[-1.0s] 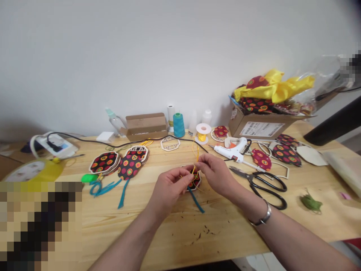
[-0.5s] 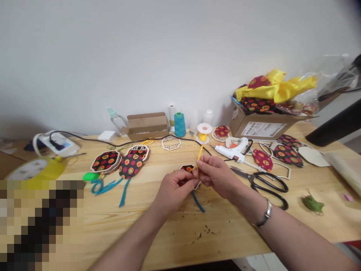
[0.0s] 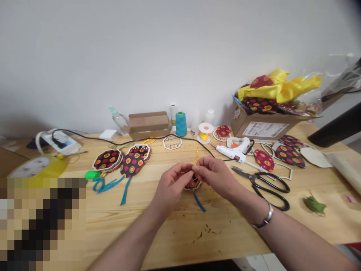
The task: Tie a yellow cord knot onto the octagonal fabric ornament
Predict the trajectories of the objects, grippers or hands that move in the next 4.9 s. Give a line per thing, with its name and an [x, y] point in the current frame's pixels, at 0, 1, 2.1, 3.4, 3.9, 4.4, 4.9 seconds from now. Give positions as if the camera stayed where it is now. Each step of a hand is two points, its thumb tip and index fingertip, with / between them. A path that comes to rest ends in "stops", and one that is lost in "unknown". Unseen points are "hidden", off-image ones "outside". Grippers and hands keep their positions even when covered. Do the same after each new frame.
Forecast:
yellow cord: [195, 166] [194, 170] [186, 170] [192, 169] [194, 169] [196, 167] [198, 166]
left hand: [193, 172]/[196, 167] [194, 172]/[195, 176] [188, 167]/[187, 168] [193, 171]/[193, 175] [193, 171]/[194, 177] [192, 172]/[193, 177] [199, 177]/[200, 181]
right hand: [191, 167]/[197, 175] [192, 168]/[195, 174] [188, 193]/[190, 197] [190, 170]/[194, 173] [194, 167]/[199, 173] [199, 164]/[202, 171] [195, 165]/[200, 172]

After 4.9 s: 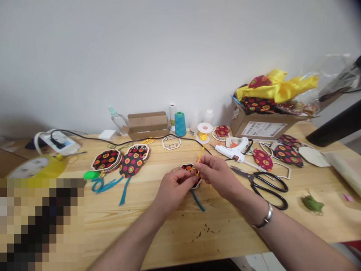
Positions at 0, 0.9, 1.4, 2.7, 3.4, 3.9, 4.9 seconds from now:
yellow cord: [197, 166] [195, 167] [193, 170] [185, 169] [192, 164] stops
left hand: [198, 177]/[199, 181] [195, 173]/[196, 173] [194, 174]/[195, 179] [186, 167]/[187, 169] [195, 167]/[197, 168] [194, 169]/[195, 176] [192, 168]/[193, 174]
right hand: [194, 165]/[199, 171] [193, 168]/[198, 174] [193, 170]/[197, 176] [188, 188]/[189, 192] [191, 162]/[192, 169] [192, 164]/[197, 171] [191, 166]/[196, 170]

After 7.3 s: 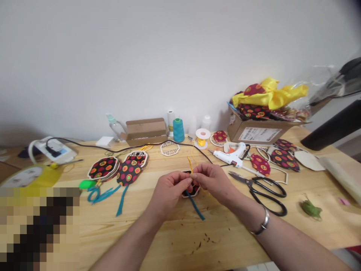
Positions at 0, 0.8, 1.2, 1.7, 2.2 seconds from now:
left hand: [192, 178]/[194, 182] [188, 173]/[189, 176] [187, 173]/[189, 175] [185, 172]/[186, 174] [191, 175]/[193, 174]
right hand: [191, 175]/[194, 179] [190, 182]/[190, 187] [191, 196]/[190, 201] [186, 207]/[190, 210] [190, 171]/[191, 173]

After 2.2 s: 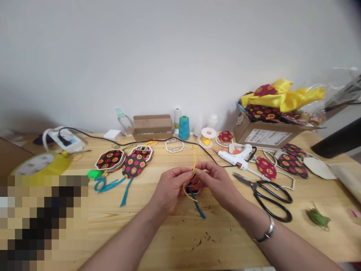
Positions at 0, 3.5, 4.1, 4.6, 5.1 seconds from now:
yellow cord: [193, 171] [196, 172] [197, 170] [201, 172] [197, 171]
right hand: [194, 169]/[195, 170] [196, 170]/[198, 177] [198, 168]/[199, 174] [199, 166]/[203, 174] [195, 171]/[200, 178]

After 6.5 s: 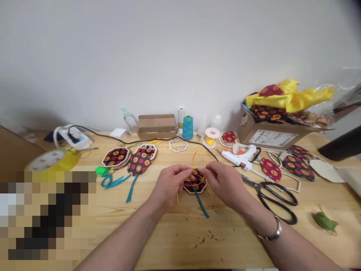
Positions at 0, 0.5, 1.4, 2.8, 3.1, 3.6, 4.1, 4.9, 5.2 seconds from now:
yellow cord: [193, 169] [191, 171] [199, 171] [201, 171] [203, 168] [204, 169] [200, 171] stops
left hand: [193, 169]/[194, 172] [193, 168]/[193, 172] [199, 174]/[201, 177] [198, 172]/[198, 178] [198, 176]/[198, 179] [204, 185]/[200, 189] [200, 175]/[203, 177] stops
right hand: [203, 169]/[207, 177] [196, 189]/[195, 193] [198, 170]/[202, 175] [201, 170]/[204, 175] [204, 166]/[206, 172] [202, 167]/[206, 176] [198, 172]/[202, 178] stops

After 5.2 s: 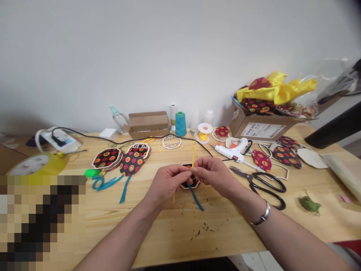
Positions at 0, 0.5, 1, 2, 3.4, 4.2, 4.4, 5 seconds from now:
yellow cord: [192, 169] [185, 165] [182, 165] [195, 167] [196, 164] [194, 166] [193, 167] [191, 169]
left hand: [192, 172]/[194, 173] [187, 165]/[188, 166] [183, 163]/[183, 164] [194, 171]/[197, 174] [192, 174]/[192, 178] [194, 172]/[198, 169] [193, 172]/[196, 172] [192, 171]/[193, 173]
right hand: [191, 168]/[194, 173] [193, 169]/[194, 177] [187, 192]/[187, 193] [193, 164]/[197, 171] [197, 163]/[198, 168] [192, 167]/[196, 173] [191, 168]/[195, 173] [193, 166]/[191, 170]

